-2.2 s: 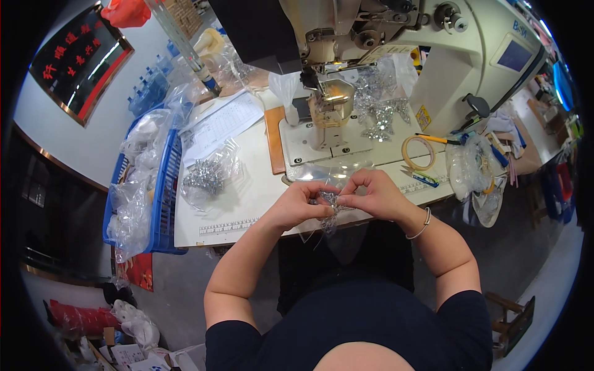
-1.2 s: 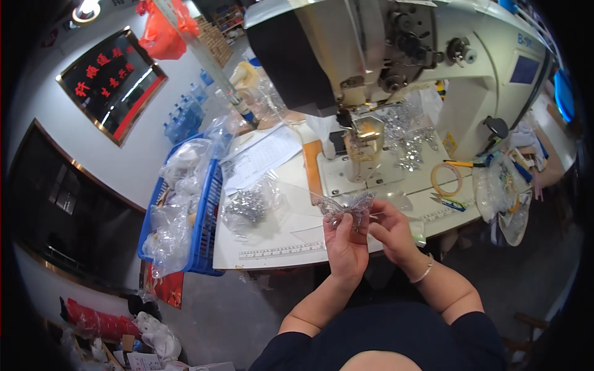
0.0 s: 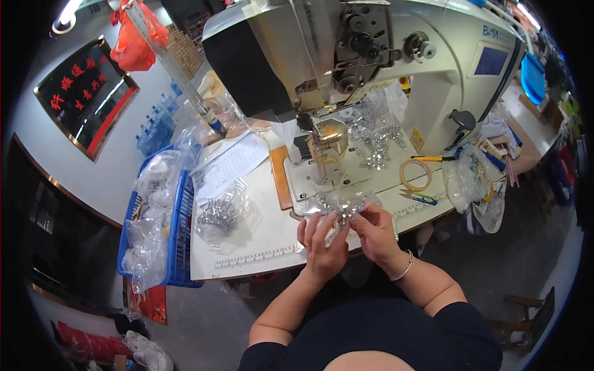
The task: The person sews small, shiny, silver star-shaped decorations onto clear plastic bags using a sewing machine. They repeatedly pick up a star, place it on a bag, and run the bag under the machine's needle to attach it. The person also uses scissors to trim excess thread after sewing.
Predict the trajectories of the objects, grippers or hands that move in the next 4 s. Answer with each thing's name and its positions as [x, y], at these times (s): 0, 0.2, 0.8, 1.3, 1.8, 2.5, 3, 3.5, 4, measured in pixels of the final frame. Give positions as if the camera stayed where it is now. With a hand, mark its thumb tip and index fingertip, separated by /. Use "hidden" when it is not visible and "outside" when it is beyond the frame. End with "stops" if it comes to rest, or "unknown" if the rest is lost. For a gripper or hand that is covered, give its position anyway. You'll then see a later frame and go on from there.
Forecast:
silver butterfly decoration on clear plastic piece: [342, 211] [344, 223] [337, 221] [336, 225] [339, 223] [339, 228] [339, 228] [341, 226] [336, 271]
left hand: [336, 235]/[343, 227] [337, 260]/[322, 233] [328, 230]/[322, 211] [319, 229]/[324, 211] [315, 229]/[326, 210] [315, 234]/[323, 213] [317, 232]/[326, 212] [338, 237]/[328, 214] [328, 274]/[329, 285]
right hand: [353, 217]/[347, 209] [359, 220]/[351, 215] [365, 217]/[381, 194] [351, 225]/[362, 220] [352, 222]/[359, 218] [355, 232]/[363, 227] [354, 227]/[363, 223] [354, 228]/[364, 223] [352, 267]/[359, 274]

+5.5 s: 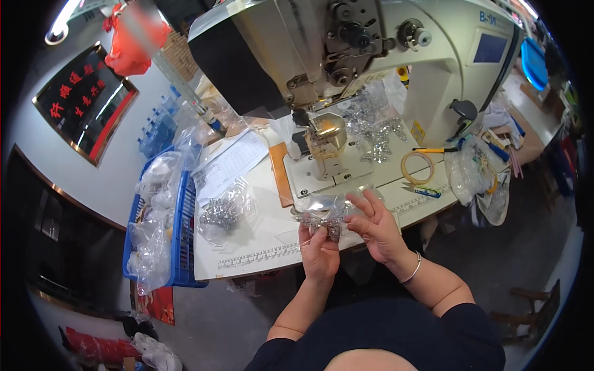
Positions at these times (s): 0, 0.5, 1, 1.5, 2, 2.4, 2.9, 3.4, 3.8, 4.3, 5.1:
silver butterfly decoration on clear plastic piece: [324, 223] [320, 219] [337, 227] [342, 229] [338, 191] [332, 166] [316, 138] [312, 137] stops
left hand: [324, 228]/[309, 210] [319, 225]/[305, 207] [334, 228]/[329, 211] [338, 228]/[336, 211] [299, 215]/[329, 163] [324, 183]/[312, 165] [293, 152]/[300, 144] [286, 145]/[296, 140] [284, 142]/[295, 138] stops
right hand: [355, 223]/[366, 189] [374, 205]/[389, 178] [362, 235]/[350, 230] [370, 233]/[357, 233] [356, 191]/[355, 190] [346, 164]/[345, 165] [334, 130]/[337, 133] [329, 127]/[328, 128] [326, 128]/[325, 128] [329, 124]/[326, 126] [327, 124]/[325, 123]

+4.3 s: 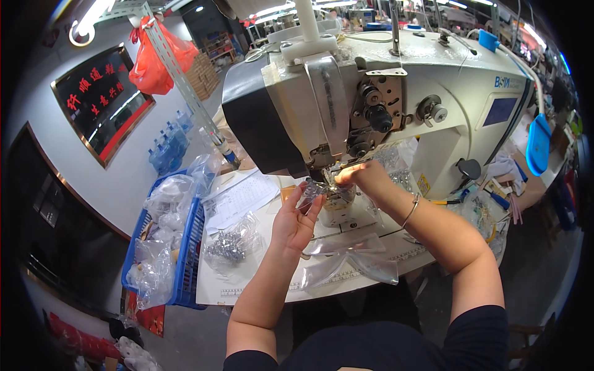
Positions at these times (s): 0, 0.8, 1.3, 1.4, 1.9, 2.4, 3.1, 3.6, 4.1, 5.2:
silver butterfly decoration on clear plastic piece: [323, 188] [321, 188] [320, 187] [320, 187] [328, 189] [327, 251] [307, 254] stops
small blue and yellow thread snips: [423, 242] [423, 242] [423, 242] [423, 242] [423, 242] [423, 242] [420, 242] [417, 242] [374, 184] [347, 176]
shiny metal bobbin cover: [340, 180] [340, 180] [340, 180] [340, 180] [340, 180] [340, 180] [342, 178] [367, 190] stops
left hand: [298, 188]/[305, 185] [298, 187]/[308, 185] [298, 188]/[307, 186] [298, 191]/[308, 187] [317, 200]/[308, 186] [319, 257]/[324, 237] [286, 247]/[253, 233] [286, 268]/[277, 259] [277, 281]/[272, 274] [272, 275]/[266, 270]
right hand: [339, 177]/[337, 178] [337, 176]/[336, 174] [338, 173]/[334, 173] [339, 177]/[336, 178] [346, 187]/[348, 186] [345, 253]/[346, 247] [341, 203]/[335, 172] [419, 248]/[418, 237] [380, 192]/[375, 180] [359, 176]/[355, 173]

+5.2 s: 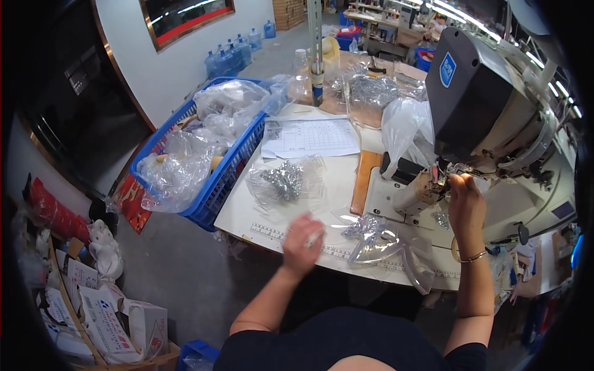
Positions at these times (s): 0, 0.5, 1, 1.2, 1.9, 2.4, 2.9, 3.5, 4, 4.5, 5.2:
silver butterfly decoration on clear plastic piece: hidden [276, 171] [279, 177] [282, 179] [274, 178] [234, 185] [251, 211] [253, 213] [273, 211] [324, 210] [336, 218]
small blue and yellow thread snips: [452, 179] [469, 207] [429, 229] [418, 234] [397, 244] [391, 247] [393, 250] [390, 250] [390, 252] [384, 229] [384, 238]
left hand: [322, 232]/[321, 226] [268, 171]/[261, 155] [274, 180]/[268, 163] [281, 190]/[276, 168] [259, 180]/[256, 180] [218, 195]/[216, 190] [242, 224]/[233, 217] [245, 227]/[238, 218] [254, 226]/[252, 216] [316, 225]/[315, 224] [330, 231]/[327, 222]
right hand: [455, 184]/[454, 179] [466, 211]/[466, 204] [424, 228]/[424, 220] [411, 233]/[412, 226] [386, 241]/[390, 232] [383, 244]/[386, 235] [386, 249]/[390, 240] [385, 251]/[389, 241] [385, 252]/[387, 244] [348, 227]/[354, 208] [365, 227]/[358, 225]

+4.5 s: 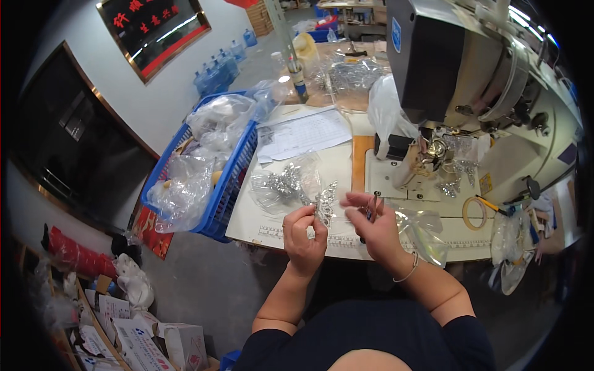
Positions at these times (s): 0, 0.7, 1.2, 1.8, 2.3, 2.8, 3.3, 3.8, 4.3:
silver butterfly decoration on clear plastic piece: [370, 210] [370, 210] [370, 210] [370, 210] [370, 210] [361, 207] [352, 204] [327, 193] [353, 221]
silver butterfly decoration on clear plastic piece: [323, 202] [337, 207] [332, 212] [322, 206] [309, 214] [293, 180] stops
small blue and yellow thread snips: [373, 210] [377, 218] [379, 221] [369, 232] [360, 241] [433, 227] [426, 230] [424, 228] [434, 230]
left hand: [316, 218]/[313, 217] [331, 221]/[326, 213] [330, 224]/[322, 220] [306, 211]/[321, 198] [303, 217]/[299, 200] [362, 216]/[364, 194] [347, 203]/[352, 190] [331, 201]/[331, 186] [347, 230]/[348, 232]
right hand: [344, 213]/[349, 194] [361, 211]/[355, 210] [372, 201]/[368, 205] [335, 253]/[333, 221] [347, 244]/[347, 222] [421, 232]/[427, 218] [414, 233]/[420, 222] [414, 231]/[419, 221] [425, 230]/[429, 217]

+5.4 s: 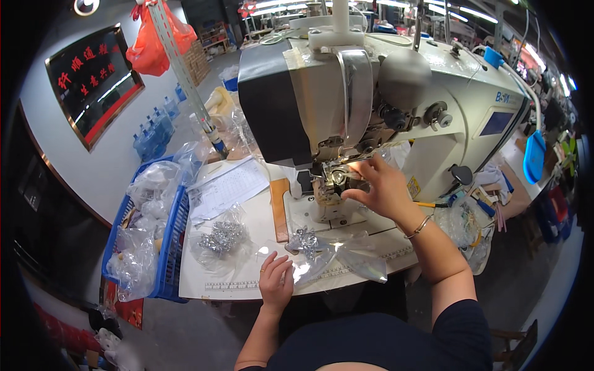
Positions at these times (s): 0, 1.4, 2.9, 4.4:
small blue and yellow thread snips: hidden hidden [460, 196] [473, 162]
small metal bobbin: [339, 176] [339, 174] [450, 186] [453, 144]
left hand: [289, 267]/[289, 264] [286, 277]/[286, 272] [431, 132]/[449, 120] [403, 225]/[408, 212]
right hand: [350, 185]/[355, 167] [357, 182]/[347, 175] [438, 188]/[451, 174] [452, 162]/[446, 142]

